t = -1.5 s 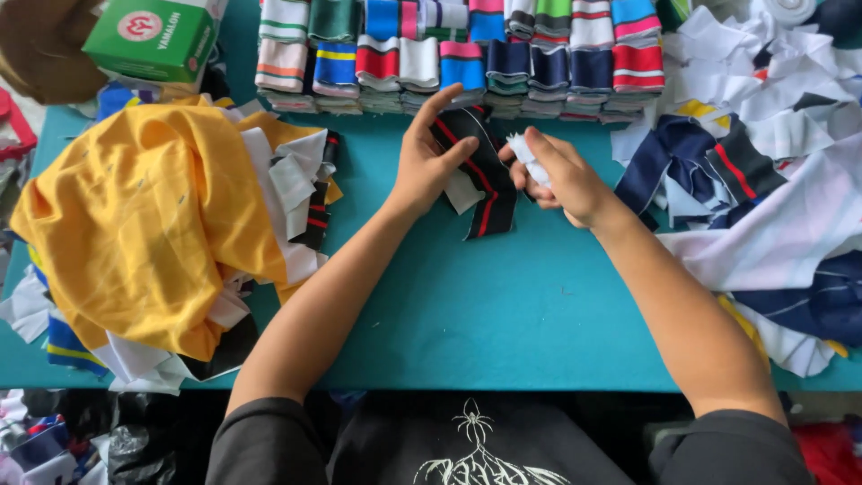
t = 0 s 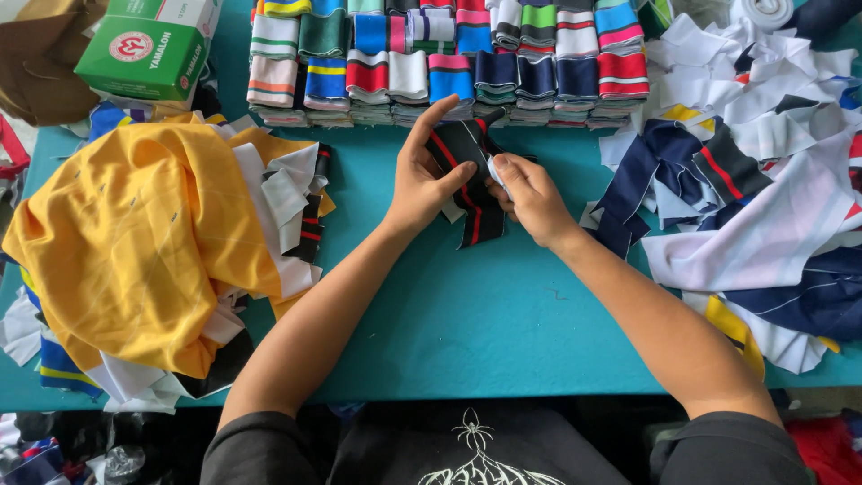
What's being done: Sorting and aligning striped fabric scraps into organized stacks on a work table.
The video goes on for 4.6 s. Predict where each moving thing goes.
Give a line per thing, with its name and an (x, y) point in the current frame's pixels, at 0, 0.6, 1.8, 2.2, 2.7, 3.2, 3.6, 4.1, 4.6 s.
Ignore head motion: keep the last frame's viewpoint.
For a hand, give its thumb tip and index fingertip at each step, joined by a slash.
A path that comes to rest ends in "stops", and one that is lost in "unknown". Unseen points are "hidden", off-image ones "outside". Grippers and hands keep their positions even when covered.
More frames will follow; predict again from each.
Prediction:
black fabric strip with red stripe: (470, 175) (473, 170) (477, 174) (481, 176) (481, 176) (476, 169) (480, 171) (473, 155) (457, 133)
thread snips wrapped in white cloth: (497, 171) (499, 173) (501, 173) (503, 174) (504, 175) (502, 167) (531, 141) (532, 145) (595, 112)
left hand: (468, 161)/(445, 89) (483, 173)/(460, 93) (492, 188)/(472, 101) (497, 196)/(480, 102) (496, 199)/(482, 105) (486, 175)/(464, 95) (464, 136)/(477, 88) (494, 160)/(471, 66) (430, 103)/(448, 50)
right hand: (501, 156)/(487, 185) (505, 152)/(497, 189) (507, 152)/(500, 189) (505, 148)/(502, 185) (507, 148)/(502, 187) (506, 149)/(502, 182) (506, 142)/(507, 136) (496, 168)/(506, 153) (556, 126)/(553, 126)

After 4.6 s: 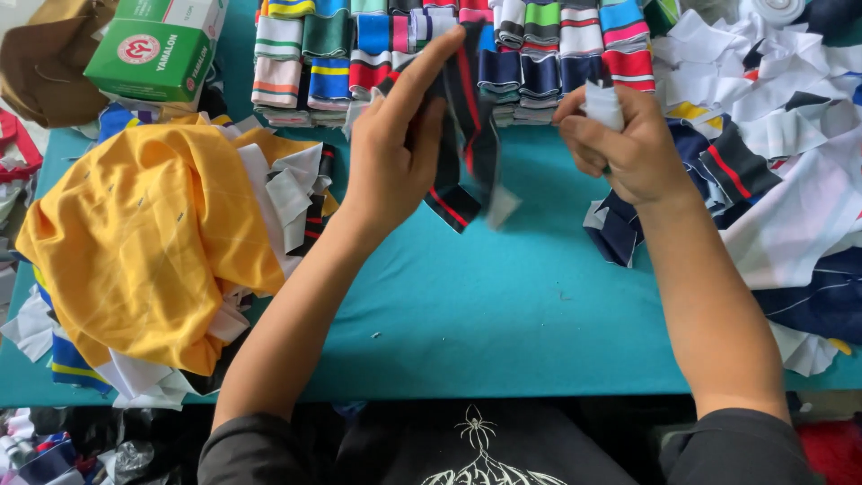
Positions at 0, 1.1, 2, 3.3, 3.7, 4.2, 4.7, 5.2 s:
black fabric strip with red stripe: (461, 128) (470, 163) (496, 167) (473, 177) (475, 183) (504, 186) (500, 181) (491, 187)
thread snips wrapped in white cloth: (602, 106) (647, 121) (540, 140) (529, 155) (532, 155) (561, 128) (553, 143) (544, 156)
left hand: (434, 99)/(452, 45) (462, 160)/(435, 53) (496, 178)/(498, 181) (483, 153)/(490, 132) (491, 150)/(490, 155) (517, 199)/(511, 202) (508, 178)/(509, 179) (502, 161)/(500, 172)
right hand: (562, 122)/(559, 122) (613, 150)/(615, 154) (505, 154)/(521, 161) (532, 147)/(520, 143) (508, 157)/(510, 164) (538, 115)/(543, 127) (504, 167)/(512, 181) (509, 180)/(514, 168)

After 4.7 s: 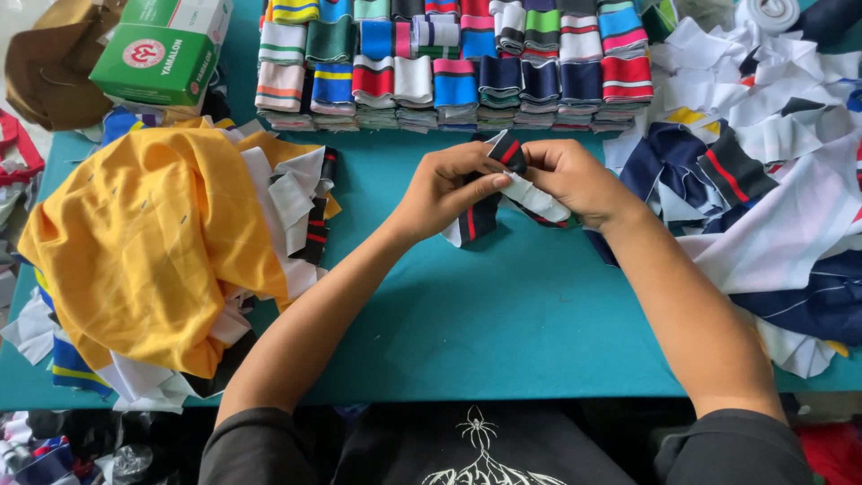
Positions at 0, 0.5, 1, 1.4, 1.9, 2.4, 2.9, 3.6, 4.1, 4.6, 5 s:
black fabric strip with red stripe: (501, 186) (492, 191) (476, 185) (466, 183) (460, 179) (468, 183) (468, 177) (467, 163) stops
thread snips wrapped in white cloth: (553, 148) (545, 161) (536, 174) (525, 181) (499, 187) (499, 179) (494, 181) (489, 186) (494, 189) stops
left hand: (510, 182)/(510, 183) (503, 166)/(501, 176) (470, 157)/(480, 142) (464, 151)/(475, 130) (453, 145)/(462, 115) (474, 157)/(475, 108) (474, 155)/(481, 106) (469, 161)/(452, 102) (478, 167)/(453, 106) (478, 166)/(448, 100) (488, 177)/(460, 107)
right hand: (505, 171)/(513, 185) (510, 185)/(515, 173) (531, 137)/(507, 171) (514, 151)/(498, 178) (496, 168)/(478, 189) (506, 160)/(482, 180) (507, 161)/(485, 195) (497, 169)/(478, 190) (499, 171)/(489, 199) (498, 167)/(489, 196) (506, 165)/(494, 192)

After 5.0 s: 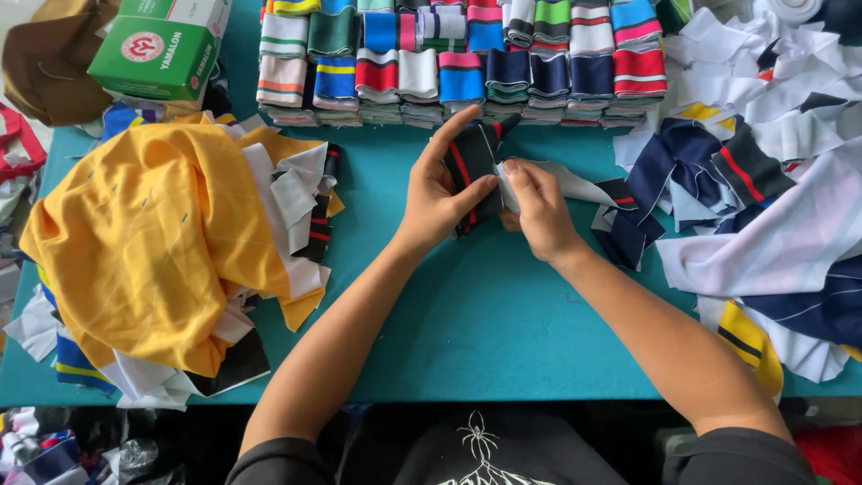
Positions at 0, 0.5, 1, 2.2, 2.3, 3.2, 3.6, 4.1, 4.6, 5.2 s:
left hand: (494, 176)/(466, 104) (492, 172)/(466, 101) (493, 173)/(467, 101) (506, 191)/(487, 110) (506, 190)/(486, 109) (484, 170)/(465, 100) (486, 171)/(467, 99) (472, 159)/(460, 101) (483, 170)/(467, 106) (486, 173)/(468, 106)
right hand: (513, 163)/(500, 190) (509, 166)/(501, 196) (511, 163)/(504, 198) (518, 158)/(516, 190) (514, 160)/(508, 193) (505, 170)/(491, 204) (506, 166)/(496, 214) (501, 173)/(486, 205) (510, 161)/(500, 196) (508, 160)/(498, 194)

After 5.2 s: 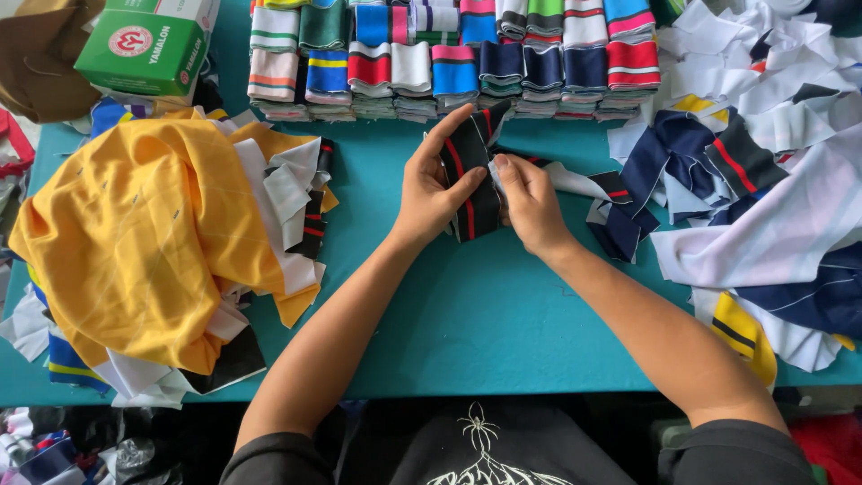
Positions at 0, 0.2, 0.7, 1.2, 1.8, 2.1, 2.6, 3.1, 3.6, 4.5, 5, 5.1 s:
black fabric strip with red stripe: (471, 162) (477, 164) (480, 168) (478, 168) (472, 170) (472, 157) (471, 157) (474, 157) (480, 159) (488, 165) (493, 167) (496, 166)
thread snips wrapped in white cloth: (497, 178) (501, 175) (505, 178) (502, 178) (496, 179) (497, 179) (503, 180) (505, 177) (510, 176) (517, 174) stops
left hand: (481, 168)/(463, 101) (489, 174)/(471, 106) (491, 182)/(476, 108) (494, 183)/(477, 108) (473, 154)/(467, 110) (479, 167)/(465, 103) (486, 168)/(467, 96) (490, 175)/(465, 97) (497, 184)/(476, 104) (505, 198)/(493, 112) (510, 204)/(497, 114) (511, 208)/(500, 117)
right hand: (503, 156)/(494, 190) (506, 152)/(498, 188) (510, 155)/(499, 187) (506, 150)/(500, 185) (501, 158)/(484, 186) (505, 157)/(483, 186) (505, 157)/(486, 184) (507, 154)/(496, 190) (514, 151)/(503, 190) (517, 144)/(513, 189) (526, 142)/(516, 184) (525, 141)/(509, 177)

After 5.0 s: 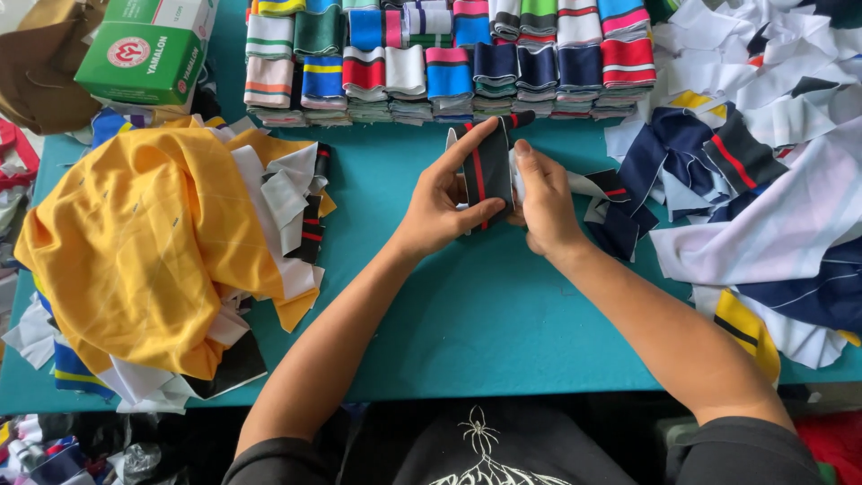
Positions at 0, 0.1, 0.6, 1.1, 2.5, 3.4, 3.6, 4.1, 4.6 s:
black fabric strip with red stripe: (488, 170) (490, 169) (492, 173) (463, 174) (456, 172) (467, 162) stops
thread snips wrapped in white cloth: (516, 175) (519, 175) (520, 175) (528, 155) (501, 170) stops
left hand: (505, 206)/(489, 117) (507, 211)/(493, 121) (505, 212)/(497, 126) (423, 139)/(434, 111) (449, 149)/(431, 92) (468, 168)/(454, 105) (471, 169)/(458, 107) (474, 173)/(459, 107) (482, 178)/(465, 110)
right hand: (521, 144)/(512, 186) (520, 142)/(505, 179) (523, 141)/(508, 179) (492, 180)/(528, 153) (499, 151)/(478, 172) (499, 154)/(491, 189) (496, 155)/(492, 190) (499, 153)/(493, 189) (501, 146)/(500, 186)

